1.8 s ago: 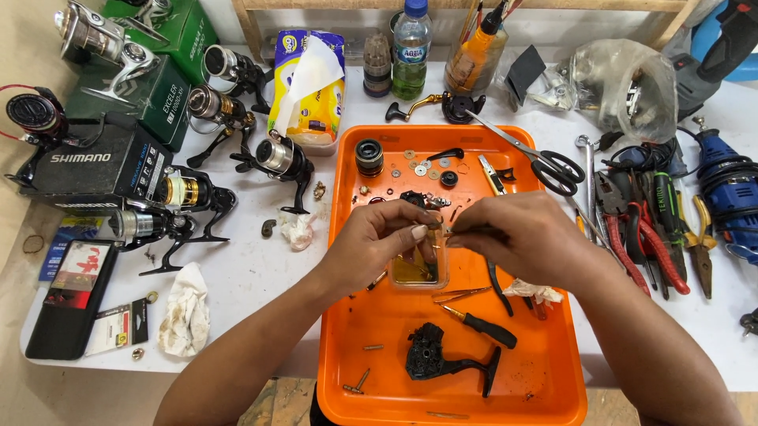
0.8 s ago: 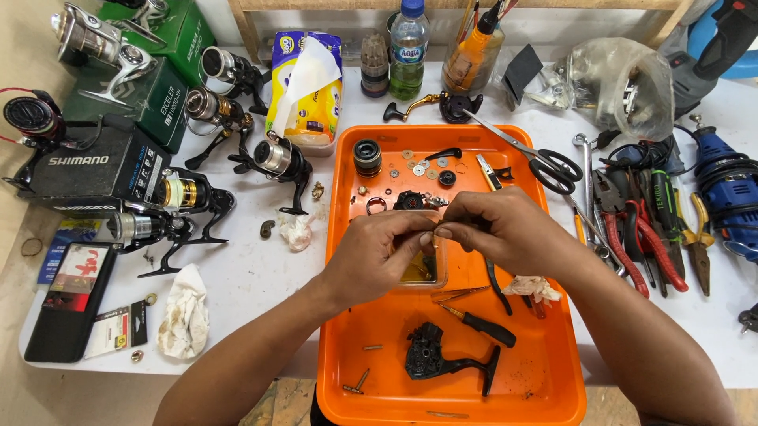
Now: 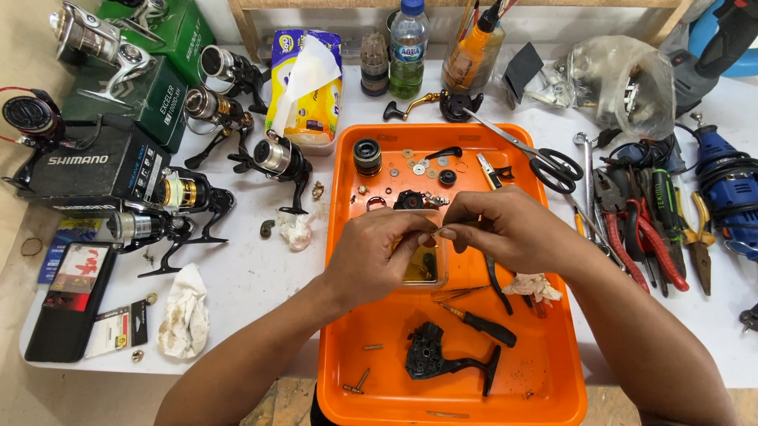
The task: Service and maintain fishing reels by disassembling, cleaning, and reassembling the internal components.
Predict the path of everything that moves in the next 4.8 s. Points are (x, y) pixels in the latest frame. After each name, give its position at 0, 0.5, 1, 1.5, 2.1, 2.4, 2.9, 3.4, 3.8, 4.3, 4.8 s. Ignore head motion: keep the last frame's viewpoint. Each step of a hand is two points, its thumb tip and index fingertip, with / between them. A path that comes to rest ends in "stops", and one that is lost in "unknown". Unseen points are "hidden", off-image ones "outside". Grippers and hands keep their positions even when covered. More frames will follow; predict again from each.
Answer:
left hand: (425, 232)/(437, 231) (425, 235)/(437, 232) (424, 227)/(436, 222) (428, 230)/(435, 227) (418, 224)/(425, 218) (422, 222)/(431, 216) (421, 225)/(430, 221) (424, 230)/(431, 224) (425, 223)/(432, 216) (423, 222)/(428, 217) (427, 230)/(434, 225)
right hand: (448, 230)/(441, 232) (439, 234)/(446, 236) (460, 211)/(450, 222) (444, 224)/(438, 241) (452, 217)/(441, 234) (451, 229)/(441, 237) (441, 235)/(435, 243) (443, 235)/(431, 245) (453, 217)/(443, 223) (443, 220)/(439, 231) (439, 222)/(437, 232)

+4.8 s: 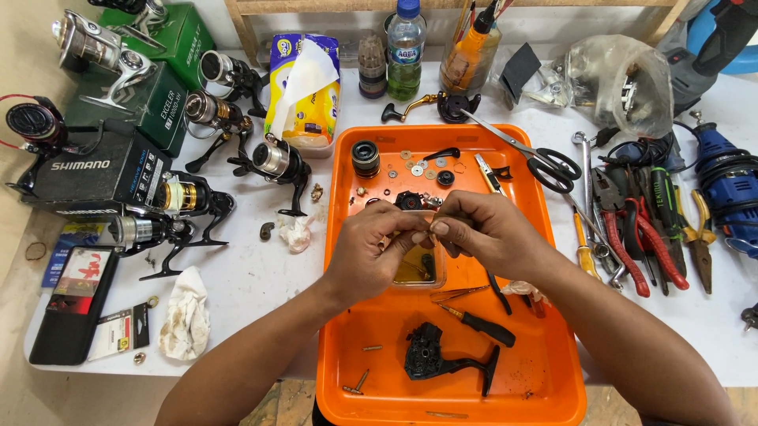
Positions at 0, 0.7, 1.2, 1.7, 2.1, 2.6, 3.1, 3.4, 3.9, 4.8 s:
left hand: (424, 232)/(431, 226) (424, 227)/(428, 221) (423, 229)/(428, 223) (414, 222)/(421, 216) (411, 219)/(425, 217) (419, 222)/(425, 219) (417, 226)/(423, 224) stops
right hand: (435, 224)/(434, 234) (444, 215)/(439, 231) (438, 220)/(437, 234) (441, 210)/(442, 227) (443, 215)/(439, 218) (445, 216)/(434, 220) (451, 223)/(443, 214) (446, 227)/(440, 217) stops

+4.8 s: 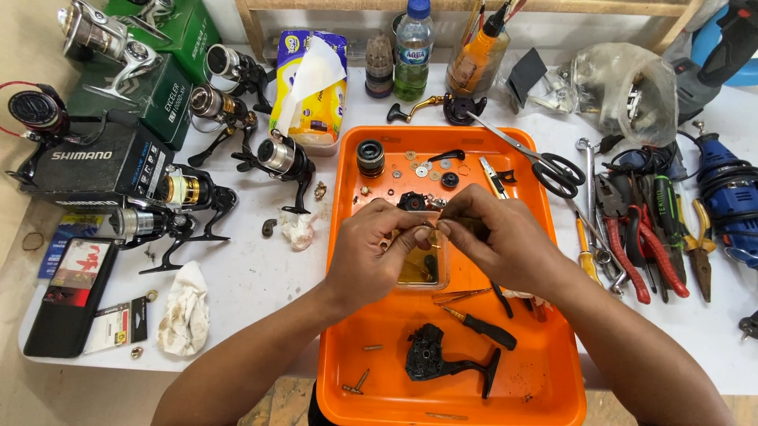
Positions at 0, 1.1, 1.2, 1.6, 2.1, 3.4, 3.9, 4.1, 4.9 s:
small worn sandpaper strip: (462, 222) hidden hidden (460, 221) (458, 216) (458, 221) (455, 223) (455, 223) (470, 205)
tiny metal bearing: (431, 228) hidden hidden (420, 218) (429, 223) (430, 229) (427, 237) (428, 236) hidden
left hand: (425, 230)/(431, 224) (414, 224)/(422, 225) (412, 218)/(421, 241) (418, 219)/(424, 234) (426, 226)/(435, 236) (421, 227)/(429, 239) (429, 235)/(430, 247) (428, 236)/(428, 247) (403, 224)/(401, 223)
right hand: (448, 228)/(445, 216) (450, 231)/(445, 228) (442, 231)/(439, 228) (451, 223)/(446, 209) (446, 221)/(444, 201) (444, 224)/(439, 213) (441, 231)/(435, 222) (441, 228)/(436, 220) (462, 209)/(454, 203)

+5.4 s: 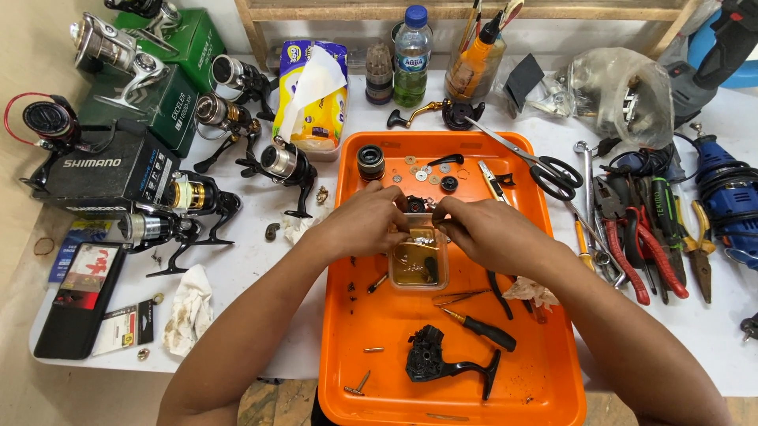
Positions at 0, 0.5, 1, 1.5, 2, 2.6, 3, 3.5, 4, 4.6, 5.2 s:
left hand: (402, 238)/(406, 239) (400, 249)/(401, 245) (401, 250)/(399, 241) (403, 248)/(402, 241) (403, 240)/(401, 239) (402, 233)/(400, 232) (402, 228)/(396, 226) (405, 237)/(403, 234) stops
right hand: (448, 229)/(441, 222) (430, 251)/(437, 241) (425, 245)/(436, 239) (426, 256)/(435, 246) (422, 243)/(420, 238) (426, 232)/(418, 226) (456, 218)/(459, 209) (469, 281)/(467, 279) (472, 274)/(463, 266) (500, 216)/(479, 206) (520, 87)/(533, 87)

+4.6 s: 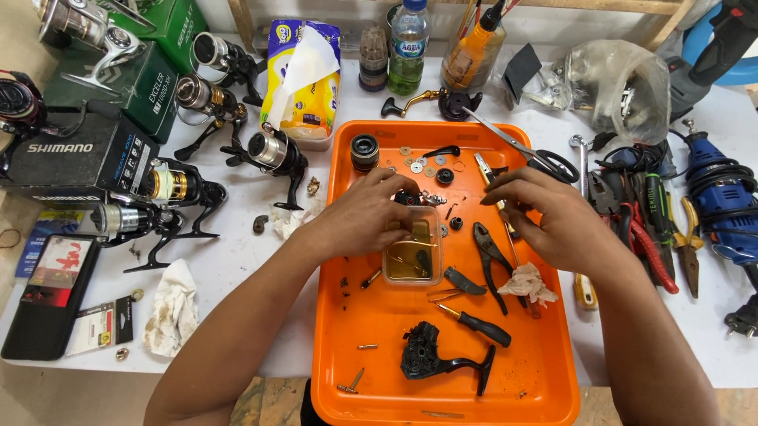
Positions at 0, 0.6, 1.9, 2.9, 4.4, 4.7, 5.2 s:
black-handled scissors: (531, 154) (531, 154) (531, 154) (531, 154) (537, 151) (576, 129) (493, 147)
black sandpaper square: hidden (519, 65) (525, 66) (457, 227) (444, 198) (448, 193) (452, 186)
left hand: (410, 238)/(407, 232) (407, 234)/(405, 233) (407, 226)/(408, 224) (424, 230)/(425, 221) (418, 208)/(419, 207) (422, 208)/(419, 206) (427, 207)/(428, 201)
right hand: (506, 213)/(485, 202) (524, 78)/(536, 79) (542, 58)/(539, 59) (488, 246)/(476, 244) (557, 176)/(551, 138) (575, 167)/(579, 117) (481, 208)/(495, 152)

